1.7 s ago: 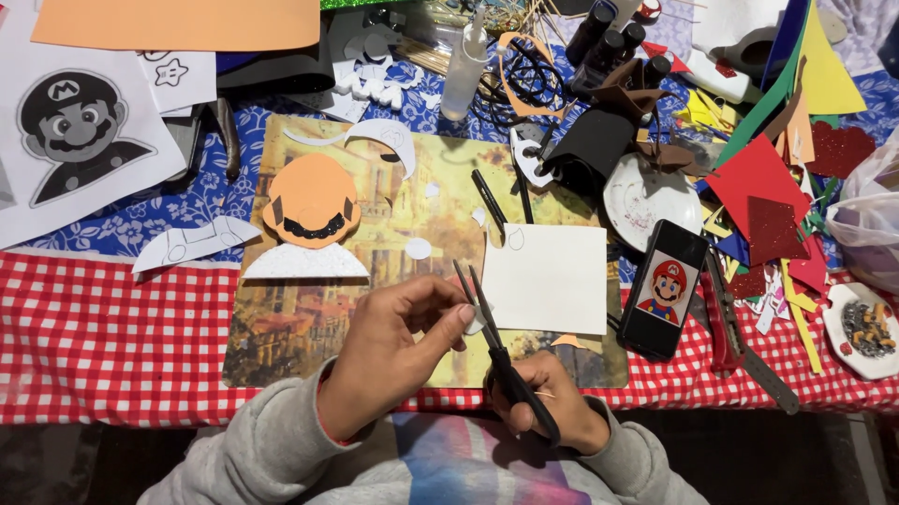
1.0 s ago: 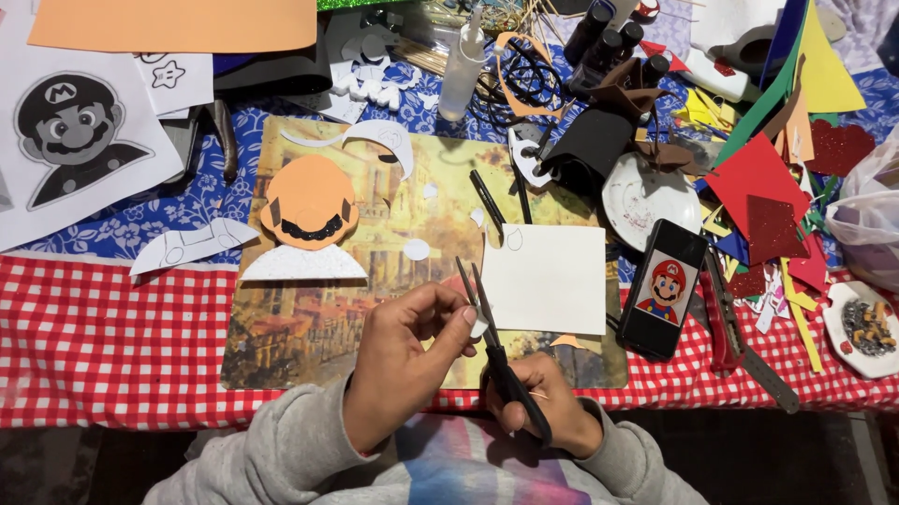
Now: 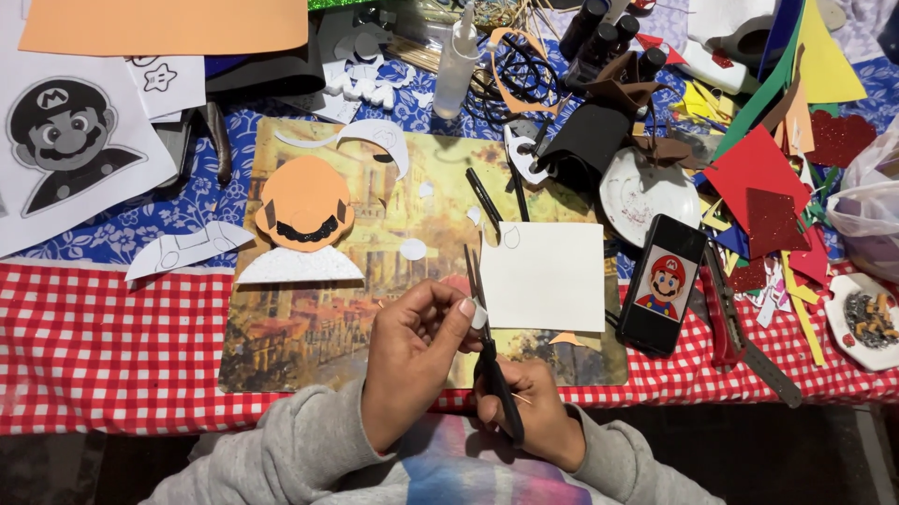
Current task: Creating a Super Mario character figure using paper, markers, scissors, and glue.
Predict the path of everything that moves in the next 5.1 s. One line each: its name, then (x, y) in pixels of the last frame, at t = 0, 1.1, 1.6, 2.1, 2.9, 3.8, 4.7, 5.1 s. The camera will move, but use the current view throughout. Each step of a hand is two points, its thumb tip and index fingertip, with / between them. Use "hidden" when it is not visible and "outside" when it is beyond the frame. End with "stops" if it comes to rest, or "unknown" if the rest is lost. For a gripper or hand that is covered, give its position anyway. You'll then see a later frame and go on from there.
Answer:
black-handled scissors: (489, 353) (554, 236) (505, 213) (390, 242) (289, 151) (276, 164) (271, 174) (279, 169)
small white foam eye piece: (476, 316) (451, 329) (415, 319) (388, 326) (304, 219) stops
left hand: (469, 305)/(473, 313) (421, 324)/(419, 305) (408, 317)/(409, 318) (386, 326)/(391, 318) (338, 290)/(324, 254) (343, 292)/(319, 243) stops
right hand: (477, 403)/(488, 410) (465, 322)/(489, 329) (453, 294)/(459, 282) (401, 314)/(406, 302) (312, 204)/(334, 197) (317, 203)/(325, 186) (321, 210)/(326, 192) (325, 204)/(327, 186)

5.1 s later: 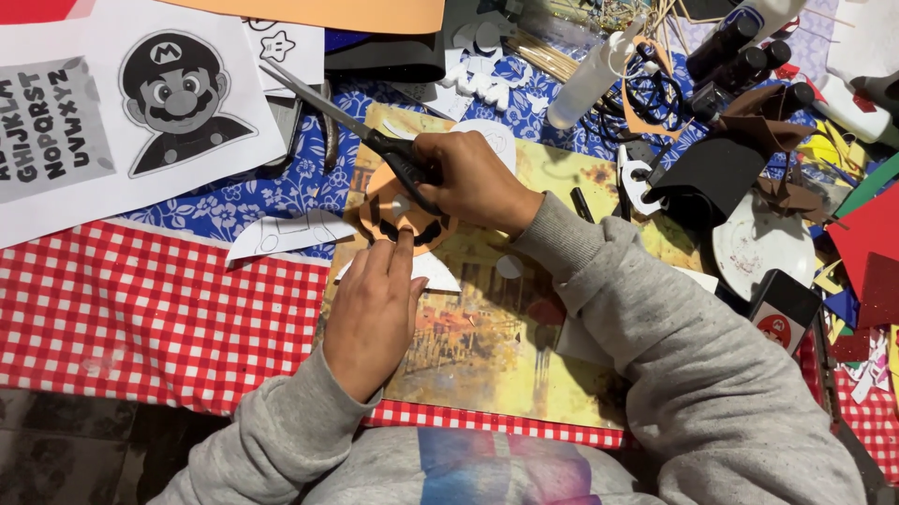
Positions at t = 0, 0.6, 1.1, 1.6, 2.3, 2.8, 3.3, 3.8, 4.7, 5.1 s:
black-handled scissors: (377, 140) (367, 148) (854, 92) (800, 361) (785, 371) (764, 316) (745, 386) (593, 427) (581, 418) (583, 417)
white foam sheet: (579, 337) (579, 337) (579, 337) (579, 337) (710, 282) (635, 272) (578, 297) (578, 328) (625, 311) (628, 302)
small white foam eye piece: (399, 206) (400, 204) (417, 203) stops
left hand: (424, 284)/(408, 229) (425, 283)/(409, 232) (434, 285)/(425, 240) (529, 284)/(534, 276) (620, 246)/(616, 233) (569, 335)/(578, 312) (551, 348)/(550, 334) (561, 367)/(556, 340) (566, 366)/(562, 346) (566, 369)/(568, 354)
right hand: (416, 184)/(421, 166) (415, 190)/(420, 170) (720, 149)/(739, 163) (708, 400)/(717, 411) (703, 407)/(713, 417) (647, 344)/(642, 339) (699, 433)/(678, 421) outside/(582, 467) (601, 494)/(583, 459) (610, 495)/(592, 463)

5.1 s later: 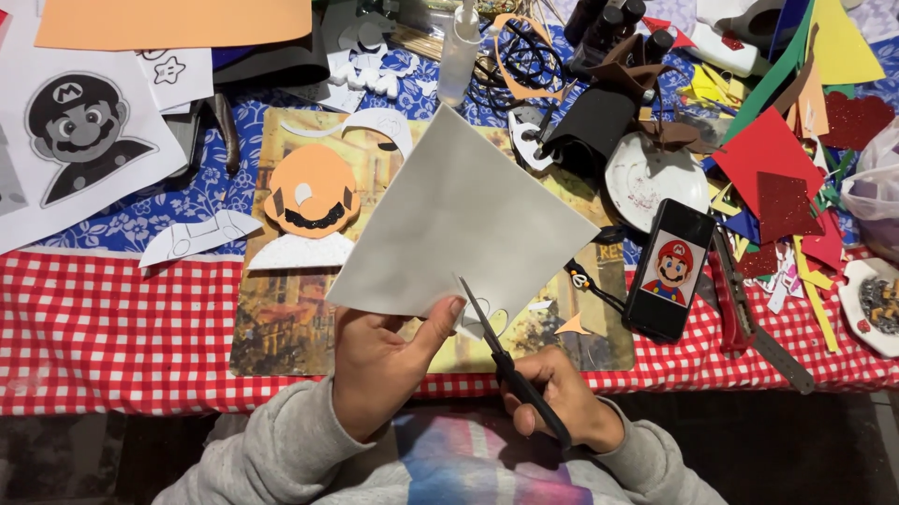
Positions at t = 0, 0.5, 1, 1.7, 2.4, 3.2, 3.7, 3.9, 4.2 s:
black-handled scissors: (506, 365) (505, 362) (506, 358) (504, 354) stops
white foam sheet: (457, 224) (446, 232) (443, 246) (451, 254) (434, 259) (433, 250) (443, 248) stops
left hand: (456, 310)/(458, 298) (458, 312)/(452, 296) (458, 312)/(453, 301) (462, 312)/(460, 290) (470, 315)/(474, 313) (462, 310)/(463, 298) (460, 309)/(461, 301) (458, 309)/(459, 299) (453, 308)/(452, 298)
right hand: (527, 424)/(526, 409) (530, 421)/(524, 417) (530, 425)/(508, 423) (528, 418)/(507, 412) (522, 406)/(496, 409) (512, 405)/(506, 410) (516, 407)/(507, 411) stops

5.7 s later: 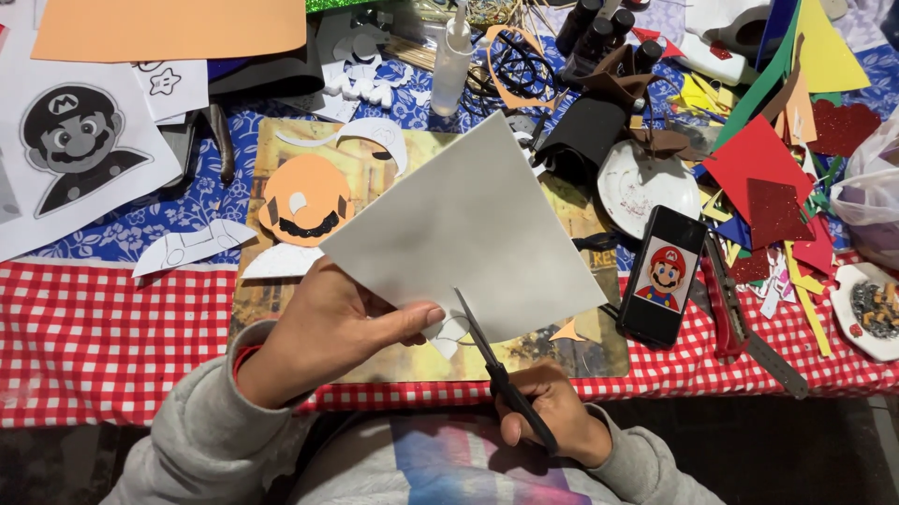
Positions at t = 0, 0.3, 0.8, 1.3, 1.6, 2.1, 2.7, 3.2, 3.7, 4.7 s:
black-handled scissors: (497, 372) (497, 372) (496, 372) (504, 352) (502, 360) (506, 361) (500, 353) (502, 356) (495, 370) (500, 351)
white foam sheet: (471, 231) (474, 238) (502, 256) (549, 231) (552, 245) (550, 254) (556, 260) (561, 270) (541, 249) (556, 277)
left hand: (434, 309)/(433, 263) (438, 307)/(434, 282) (441, 294)/(439, 233) (487, 320)/(488, 296) (472, 305)/(478, 301) (463, 303)/(452, 311) (474, 315)/(482, 299) (472, 319)/(476, 320) (456, 300)/(463, 296) (475, 315)/(474, 316)
right hand: (507, 437)/(516, 423) (510, 432)/(518, 425) (513, 436)/(518, 428) (509, 410)/(506, 411) (516, 410)/(509, 417) (538, 413)/(523, 436) (529, 411)/(504, 417) (529, 413)/(509, 410) (517, 416)/(508, 426) (530, 408)/(509, 416)

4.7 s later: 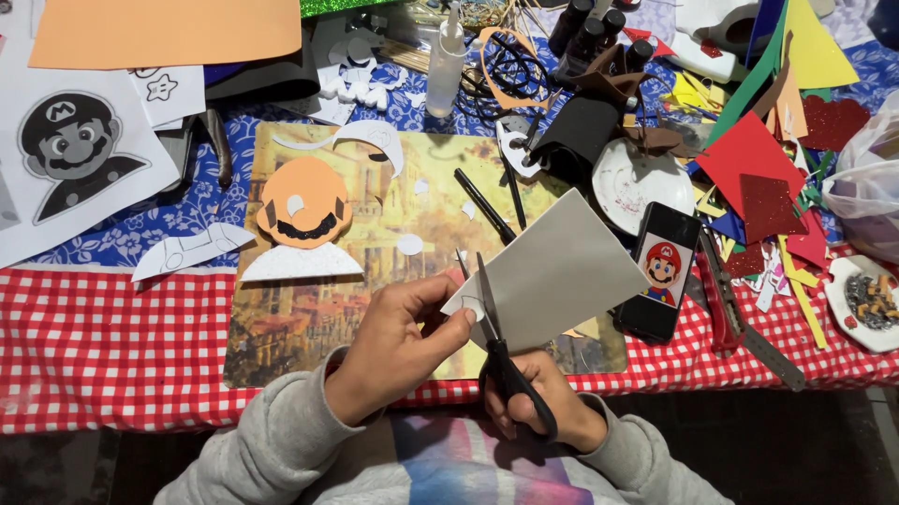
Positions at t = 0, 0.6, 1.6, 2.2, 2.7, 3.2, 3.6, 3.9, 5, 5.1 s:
black-handled scissors: (497, 351) (497, 354) (503, 351) (501, 353) (502, 352) (500, 355) (501, 356) (501, 356) (516, 346) (547, 333)
white foam sheet: (551, 275) (548, 291) (557, 298) (551, 313) (552, 317) (543, 319) (537, 321) (531, 321) (431, 269) (431, 269)
left hand: (470, 314)/(470, 316) (464, 322)/(459, 329) (473, 309)/(466, 317) (468, 313)/(452, 326) (468, 315)/(454, 322) (462, 319)/(449, 333) (460, 320)/(441, 334) (457, 318)/(440, 331) (469, 307)/(466, 310) (468, 309)/(464, 304)
right hand: (527, 406)/(507, 415) (524, 412)/(516, 409) (524, 407)/(511, 410) (524, 410)/(516, 416) (526, 408)/(515, 414) (523, 409)/(510, 414) (523, 410)/(531, 421) (519, 415)/(522, 418) (513, 396)/(524, 411) (521, 381)/(532, 400)

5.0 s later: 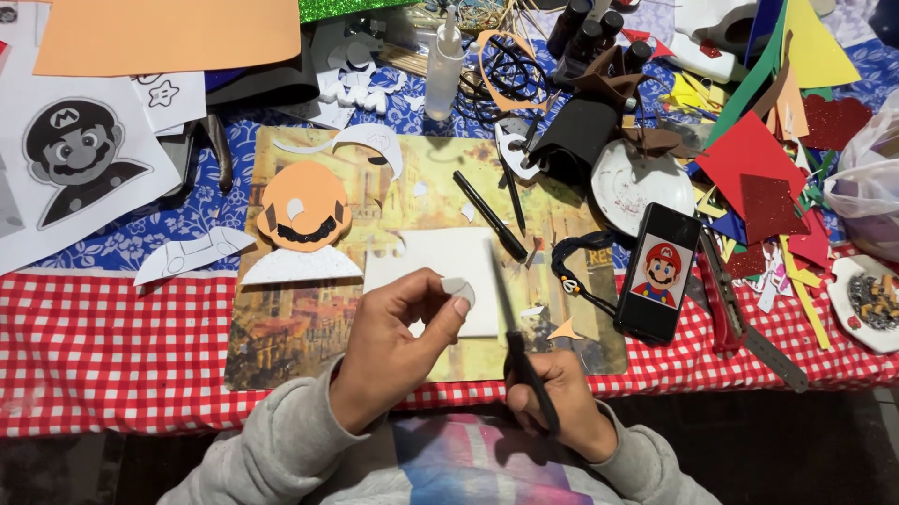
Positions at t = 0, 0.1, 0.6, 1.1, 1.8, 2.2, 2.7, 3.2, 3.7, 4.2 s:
black-handled scissors: (515, 345) (546, 331) (514, 364) (508, 360) (507, 351) (506, 351) (501, 355) stops
small white foam eye piece: (459, 292) (460, 295) (460, 303) (456, 308) (453, 306) (454, 307) (453, 305) (454, 306) stops
left hand: (467, 305)/(464, 308) (465, 307)/(462, 303) (458, 315)/(465, 301) (462, 314)/(461, 327) (457, 318)/(455, 328) (457, 320)/(454, 328) (458, 312)/(456, 325) (460, 314)/(459, 328) (464, 320)/(457, 337) (463, 321)/(460, 335)
right hand: (513, 395)/(525, 410) (520, 380)/(532, 399) (519, 420)/(517, 396) (514, 416)/(531, 396) (517, 406)/(540, 395) (516, 406)/(539, 400) (514, 406)/(523, 408) (504, 408)/(523, 415) (518, 410)/(526, 423) (514, 410)/(526, 419)

